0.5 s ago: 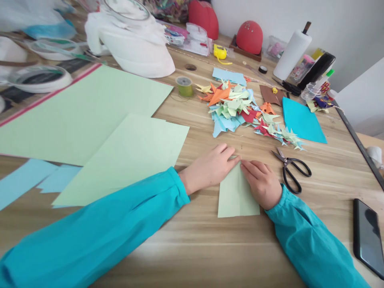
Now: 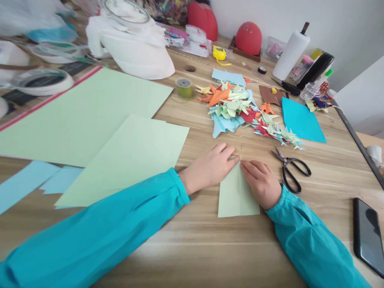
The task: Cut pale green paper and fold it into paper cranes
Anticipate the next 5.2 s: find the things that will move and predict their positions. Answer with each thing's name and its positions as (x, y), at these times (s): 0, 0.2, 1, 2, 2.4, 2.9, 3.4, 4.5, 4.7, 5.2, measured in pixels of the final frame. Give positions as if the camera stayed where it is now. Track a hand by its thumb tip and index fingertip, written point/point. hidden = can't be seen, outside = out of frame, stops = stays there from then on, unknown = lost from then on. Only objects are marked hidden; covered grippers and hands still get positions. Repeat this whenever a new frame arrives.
left hand: (234, 163)/(239, 157) (233, 162)/(238, 156) (235, 163)/(239, 157) (235, 162)/(234, 157) (235, 162)/(238, 157) (235, 164)/(238, 157) (235, 175)/(241, 170) (238, 175)/(241, 171) (237, 176)/(242, 173) (236, 168)/(240, 163)
right hand: (249, 174)/(237, 167) (249, 174)/(238, 167) (250, 174)/(238, 167) (251, 174)/(238, 167) (251, 175)/(238, 166) (251, 174)/(239, 167) (250, 174)/(238, 167) (252, 182)/(250, 174) (246, 180)/(246, 168) (245, 180)/(242, 169)

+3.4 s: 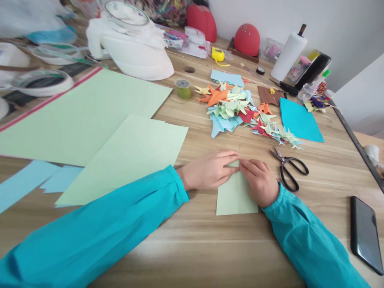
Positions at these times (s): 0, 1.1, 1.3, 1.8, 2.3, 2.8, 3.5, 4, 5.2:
left hand: (233, 174)/(240, 169) (236, 174)/(239, 170) (235, 175)/(240, 172) (234, 167)/(238, 162) (235, 171)/(243, 168) (237, 170)/(242, 164) (239, 176)/(246, 161) (237, 166)/(235, 152) (234, 174)/(243, 171)
right hand: (248, 173)/(236, 166) (250, 181)/(248, 173) (244, 179)/(244, 167) (244, 179)/(241, 168) (243, 179)/(238, 170) (243, 185)/(243, 174) (242, 184)/(245, 174) (240, 181)/(241, 175) (247, 172)/(240, 167)

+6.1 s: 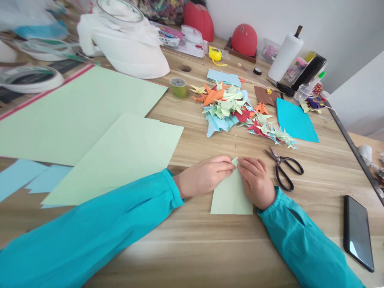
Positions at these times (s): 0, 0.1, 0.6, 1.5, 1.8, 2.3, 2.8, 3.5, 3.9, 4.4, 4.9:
left hand: (231, 174)/(237, 173) (231, 175)/(236, 172) (231, 175)/(236, 173) (230, 174)/(236, 174) (230, 175)/(236, 173) (230, 175)/(236, 174) (230, 174)/(236, 173) (230, 175)/(236, 173) (229, 174)/(235, 173) (229, 174)/(237, 173) (228, 187)/(235, 172)
right hand: (242, 173)/(233, 167) (242, 172)/(234, 168) (242, 173)/(233, 167) (240, 168)/(234, 168) (238, 171)/(234, 168) (240, 170)/(233, 166) (240, 169)/(234, 160) (240, 169)/(234, 158) (239, 170)/(234, 158) (239, 170)/(234, 158) (238, 171)/(231, 159)

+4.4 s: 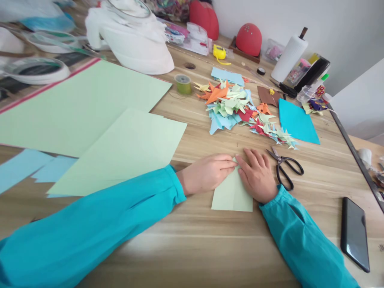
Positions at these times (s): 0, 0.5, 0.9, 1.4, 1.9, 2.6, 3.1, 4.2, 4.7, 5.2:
left hand: (231, 172)/(238, 171) (230, 184)/(237, 170) (229, 188)/(237, 170) (227, 191)/(235, 172) (219, 180)/(227, 175) (234, 168)/(236, 163) (225, 175)/(228, 171) (233, 168)/(239, 162) stops
right hand: (240, 169)/(236, 156) (240, 169)/(233, 158) (240, 168)/(237, 153) (239, 168)/(235, 155) (240, 168)/(235, 155) (239, 168)/(235, 156) (239, 168)/(236, 157) (245, 171)/(242, 158) (244, 170)/(238, 165) (244, 169)/(237, 167)

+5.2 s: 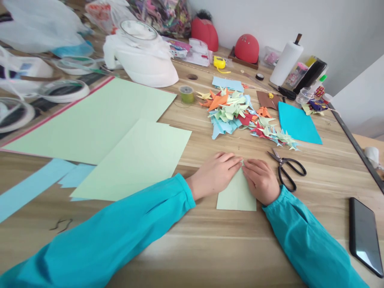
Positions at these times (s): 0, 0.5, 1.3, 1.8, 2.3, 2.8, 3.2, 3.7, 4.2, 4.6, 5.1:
small folded pale green paper: (237, 189) (237, 189) (237, 188) (238, 187) (239, 188) (238, 187) (238, 186) (237, 184) (239, 178) (247, 175) (246, 188)
left hand: (235, 171)/(242, 164) (235, 171)/(243, 164) (235, 170)/(244, 162) (235, 170)/(245, 162) (235, 171)/(245, 163) (237, 167)/(240, 158) (233, 169)/(237, 164) (227, 176)/(228, 172) (240, 162)/(240, 161) (243, 160)/(239, 154) (240, 168)/(236, 166)
right hand: (245, 171)/(239, 169) (246, 171)/(237, 170) (246, 171)/(239, 171) (249, 175)/(246, 177) (255, 169)/(248, 165) (246, 163)/(237, 158) (245, 162)/(238, 159) (246, 159)/(242, 156) (248, 157)/(248, 149) (252, 164)/(250, 165) (257, 164)/(251, 166)

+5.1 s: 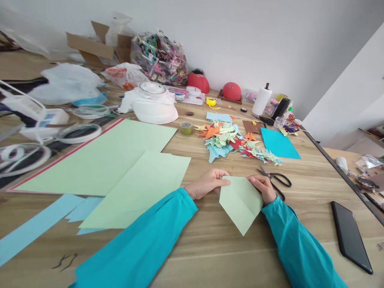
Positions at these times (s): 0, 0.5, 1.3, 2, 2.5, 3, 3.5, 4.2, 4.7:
small folded pale green paper: (241, 202) (241, 205) (234, 201) (231, 203) stops
right hand: (248, 179)/(244, 182) (242, 185)/(241, 183) (243, 183)/(244, 187) (235, 194)/(230, 185) (239, 190)/(232, 186) (242, 187)/(235, 183) (238, 192)/(232, 188) stops

